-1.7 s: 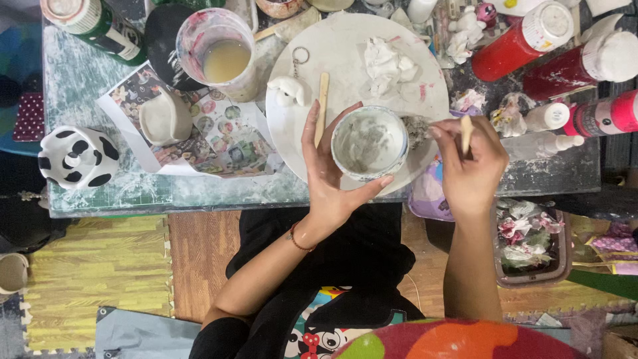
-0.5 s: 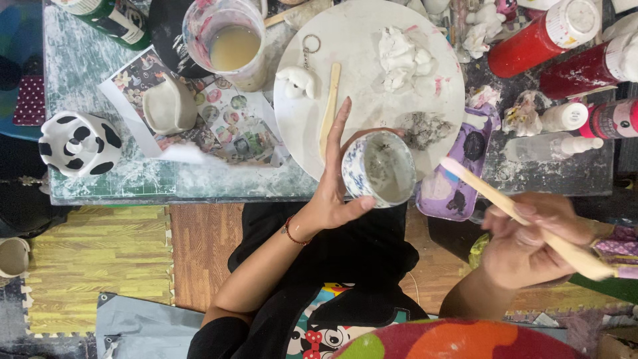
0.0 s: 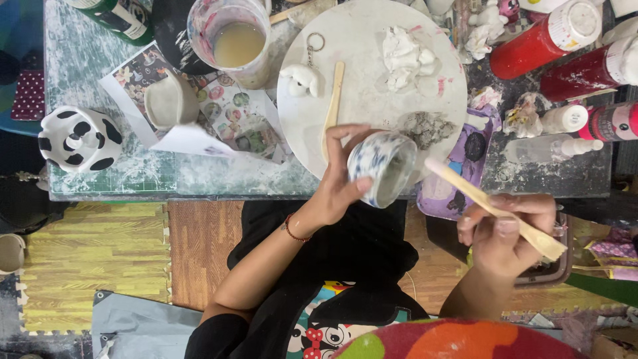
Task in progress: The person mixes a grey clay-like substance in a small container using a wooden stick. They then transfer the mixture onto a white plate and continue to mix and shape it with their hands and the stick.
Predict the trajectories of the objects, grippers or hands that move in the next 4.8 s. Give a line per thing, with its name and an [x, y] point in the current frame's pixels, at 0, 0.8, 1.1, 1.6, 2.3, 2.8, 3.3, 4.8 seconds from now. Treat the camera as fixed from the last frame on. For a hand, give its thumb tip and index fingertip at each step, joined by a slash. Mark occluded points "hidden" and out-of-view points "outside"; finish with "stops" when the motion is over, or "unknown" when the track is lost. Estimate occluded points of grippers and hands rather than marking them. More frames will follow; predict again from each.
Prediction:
small blue-and-white patterned cup: [382, 169] [375, 153] [363, 161] [348, 157] stops
wooden sculpting stick with pale pink tip: [493, 207] [489, 213] [487, 205] [475, 191] [456, 206] [463, 228] [465, 239] [466, 237]
left hand: [373, 179]/[363, 124] [385, 193]/[349, 118] [374, 198]/[348, 128] [356, 189]/[330, 120] [378, 210]/[375, 198] [449, 245]/[455, 232] [465, 239]/[481, 229] [453, 238]/[482, 225]
right hand: [508, 221]/[503, 209] [518, 214]/[501, 206] [506, 208]/[515, 207] [466, 214]/[490, 184] [459, 208]/[456, 199] [468, 233]/[468, 226] [468, 243]/[472, 238] [466, 237]/[470, 238]

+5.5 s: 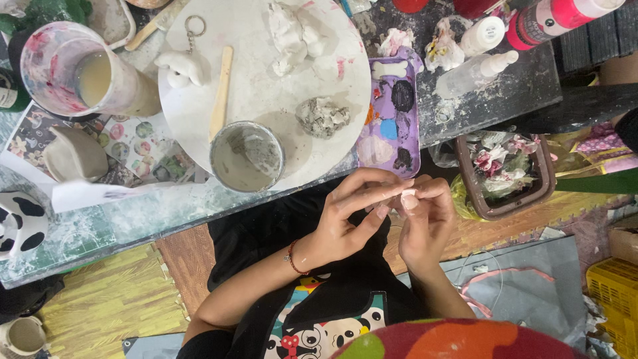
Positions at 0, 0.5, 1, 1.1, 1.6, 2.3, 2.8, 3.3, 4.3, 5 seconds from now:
wooden sculpting stick with pale pink tip: [408, 197] [403, 189] [400, 187] [400, 186] [404, 183] [399, 186] [397, 187] [402, 191] [405, 209] [447, 208]
left hand: [385, 206]/[405, 185] [388, 196]/[391, 182] [388, 180]/[384, 170] [386, 179]/[380, 169] [392, 195]/[393, 177] [388, 183]/[383, 173] [379, 173]/[372, 169] [388, 194]/[389, 167] [391, 190]/[395, 180] [409, 194]/[416, 182]
right hand: [408, 197]/[415, 198] [404, 205]/[406, 191] [403, 200]/[404, 185] [404, 199]/[406, 185] [407, 199]/[409, 184] [402, 202]/[404, 185] [401, 202]/[402, 187] [406, 207]/[405, 193] [415, 221]/[409, 207] [447, 215]/[431, 207]

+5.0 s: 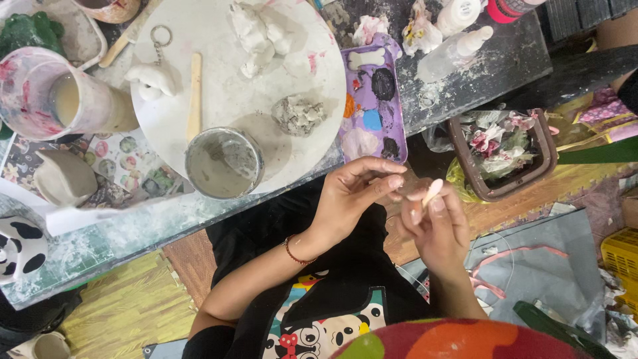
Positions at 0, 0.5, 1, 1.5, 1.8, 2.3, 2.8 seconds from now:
wooden sculpting stick with pale pink tip: [432, 193] [418, 198] [410, 196] [407, 198] [407, 204] [402, 199] [401, 199]
left hand: [392, 183]/[399, 170] [392, 184]/[400, 174] [386, 185]/[393, 175] [385, 189]/[388, 175] [387, 199]/[388, 184] [389, 199]/[392, 178] [389, 204]/[391, 187]
right hand: [432, 200]/[417, 193] [420, 202]/[412, 190] [413, 204]/[406, 186] [407, 204]/[402, 186] [412, 209]/[408, 197] [405, 207]/[404, 189] [401, 205]/[405, 193]

